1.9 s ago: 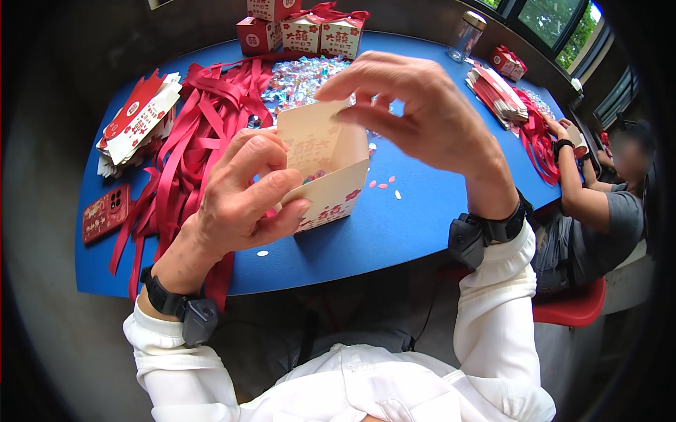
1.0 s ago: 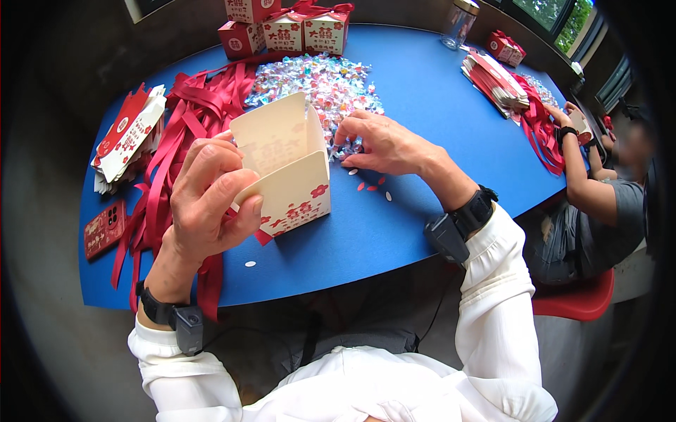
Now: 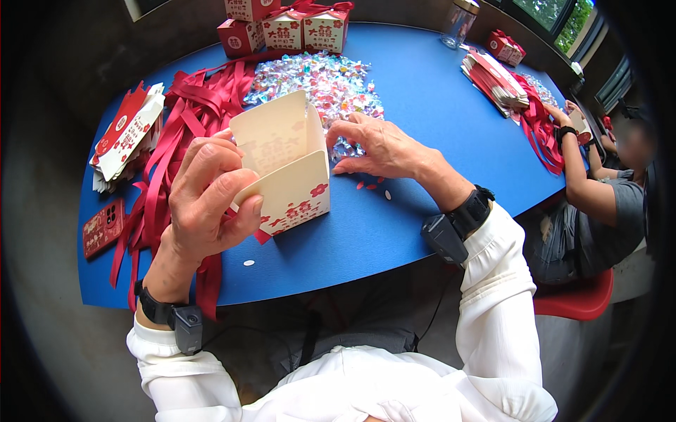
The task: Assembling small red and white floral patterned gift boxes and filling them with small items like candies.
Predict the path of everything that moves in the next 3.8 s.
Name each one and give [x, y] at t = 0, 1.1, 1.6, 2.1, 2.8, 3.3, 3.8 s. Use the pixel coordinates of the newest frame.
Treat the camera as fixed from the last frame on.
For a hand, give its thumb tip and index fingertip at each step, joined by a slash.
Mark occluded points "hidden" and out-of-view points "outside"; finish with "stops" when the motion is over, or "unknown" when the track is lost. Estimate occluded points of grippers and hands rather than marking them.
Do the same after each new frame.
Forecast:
red and white floral gift box: [285, 169] [285, 169] [285, 170] [285, 169] [283, 171] [280, 181] [280, 180]
bunch of wrapped candies: [346, 149] [366, 132] [374, 114] [389, 102] [360, 100] [294, 124] [291, 136]
right hand: [335, 168]/[331, 140] [359, 137]/[354, 132] [371, 104]/[357, 103] [402, 80]/[377, 75] [378, 90]/[354, 82] [291, 145]/[270, 127] [294, 157]/[263, 121]

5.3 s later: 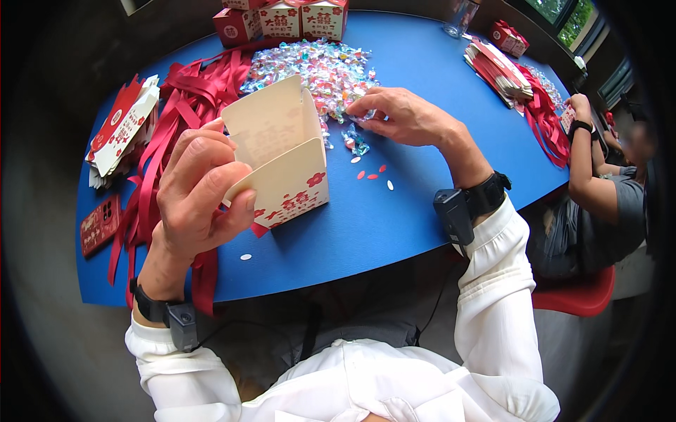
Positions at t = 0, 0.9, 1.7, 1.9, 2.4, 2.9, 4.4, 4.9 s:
bunch of wrapped candies: [355, 140] [358, 142] [362, 152] [363, 141] [362, 145] [385, 102] hidden hidden
left hand: [251, 183]/[243, 171] [252, 183]/[242, 171] [251, 183]/[241, 170] [254, 183]/[243, 169] [254, 184]/[243, 171] [257, 188]/[247, 174] [250, 177]/[216, 96] [255, 163]/[227, 88]
right hand: [360, 117]/[349, 111] [374, 115]/[361, 117] [342, 138]/[361, 126] [345, 154]/[354, 124] [351, 143]/[345, 134] [364, 95]/[363, 94] [308, 149]/[305, 112] [303, 149]/[293, 95]

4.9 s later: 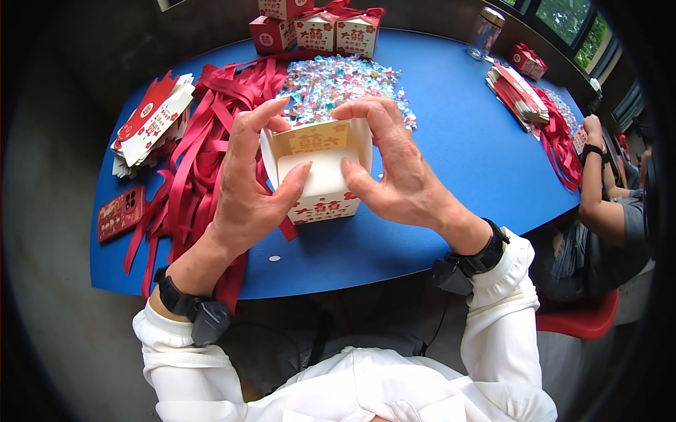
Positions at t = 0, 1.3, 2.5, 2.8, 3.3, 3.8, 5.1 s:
red and white floral gift box: [319, 174] [324, 178] [323, 180] [326, 187] [337, 186] [337, 181] [332, 182]
left hand: [298, 170]/[281, 97] [316, 178]/[317, 109] [310, 161]/[318, 137] [316, 157]/[322, 140] [321, 155]/[325, 142] [323, 156]/[326, 143] [318, 160]/[326, 134]
right hand: [345, 162]/[341, 112] [330, 174]/[322, 106] [328, 186]/[329, 112] [328, 186]/[326, 112] [340, 156]/[324, 126] [338, 139]/[337, 135] [348, 128]/[352, 119]

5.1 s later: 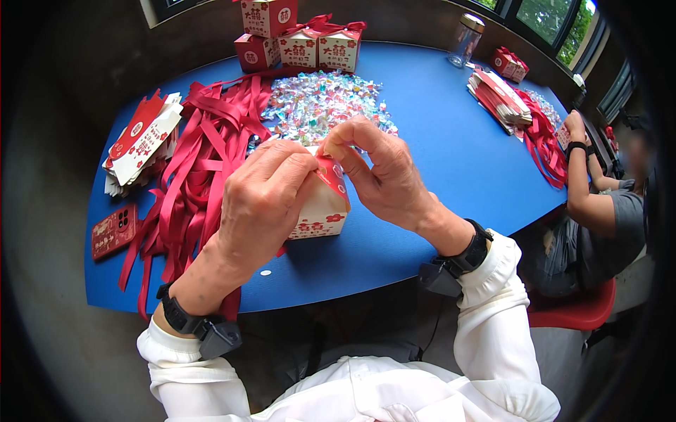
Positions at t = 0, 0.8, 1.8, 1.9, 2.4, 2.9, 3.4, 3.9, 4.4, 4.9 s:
left hand: [304, 177]/[311, 152] [296, 182]/[293, 114] [304, 186]/[295, 167] [304, 185]/[294, 169] [294, 176]/[280, 181] [314, 232]/[313, 189] [305, 198]/[266, 110] [333, 222]/[306, 133] [338, 233]/[314, 129] [227, 167]/[224, 152]
right hand: [331, 146]/[335, 137] [308, 179]/[299, 165] [305, 170]/[303, 176] [304, 170]/[302, 177] [303, 177]/[308, 177] [314, 153]/[298, 134] [329, 157]/[332, 109] [316, 173]/[317, 114] [305, 205]/[308, 140] [300, 210]/[304, 143]

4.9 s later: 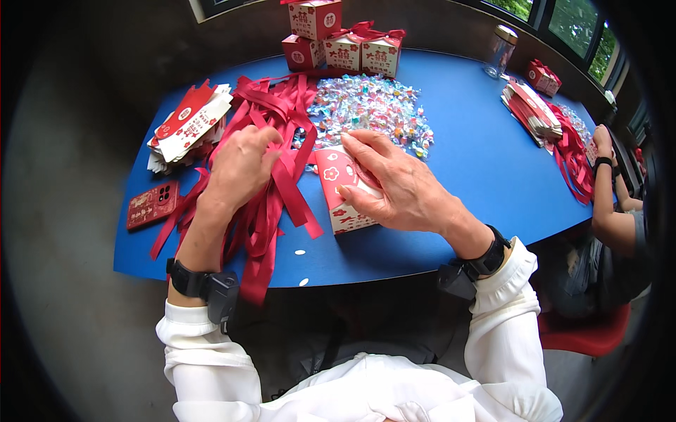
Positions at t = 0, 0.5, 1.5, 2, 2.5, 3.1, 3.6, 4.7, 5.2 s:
red and white floral gift box: [346, 190] [357, 188] [357, 188] [357, 188] [357, 188] [361, 189] stops
red satin ribbon: hidden [290, 140] [409, 74] [408, 120] [464, 134] [453, 136] [449, 136] [448, 133] [446, 130]
left hand: [276, 153]/[274, 139] [301, 136]/[291, 130] [335, 92]/[339, 101] [378, 124]/[381, 117] [376, 114]/[377, 104] [351, 120]/[367, 129] [363, 137]/[369, 133] [361, 153]/[359, 147] [362, 156]/[366, 148]
right hand: [341, 192]/[348, 136] [351, 171]/[349, 116] [502, 73]/[481, 46] [406, 114]/[416, 74] [390, 126]/[386, 121] [375, 134]/[373, 133] [370, 145]/[363, 137] [378, 144]/[374, 139] [381, 146]/[380, 140]

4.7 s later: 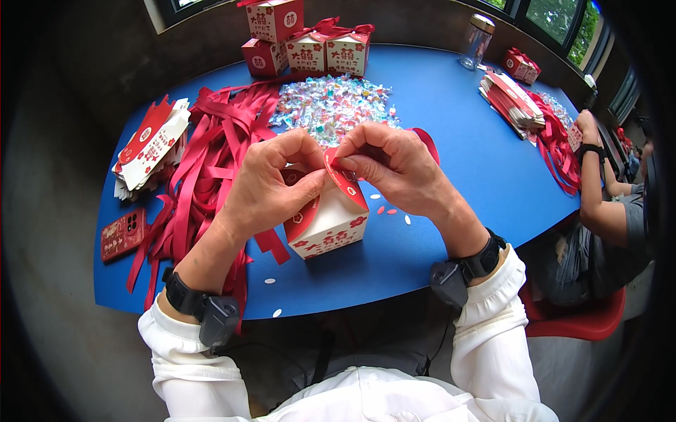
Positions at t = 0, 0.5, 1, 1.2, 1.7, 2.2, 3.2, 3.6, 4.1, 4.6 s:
red satin ribbon: [425, 141] [422, 139] [421, 138] [421, 138] [419, 138] [417, 138] [332, 169] [338, 177] [353, 180] [350, 185]
left hand: [322, 173]/[318, 165] [323, 176]/[326, 166] [321, 174]/[324, 169] [323, 175]/[328, 169] [319, 176]/[322, 177] [322, 175]/[323, 169] [292, 161]/[289, 154] [305, 164]/[295, 155] [319, 236]/[313, 164] [310, 233]/[307, 163]
right hand: [341, 160]/[335, 155] [345, 163]/[343, 156] [343, 165]/[343, 158] [343, 169]/[342, 158] [342, 170]/[338, 159] [341, 168]/[341, 158] [331, 189]/[330, 162] [322, 178]/[324, 172] [321, 184]/[325, 177] [316, 190]/[328, 188]

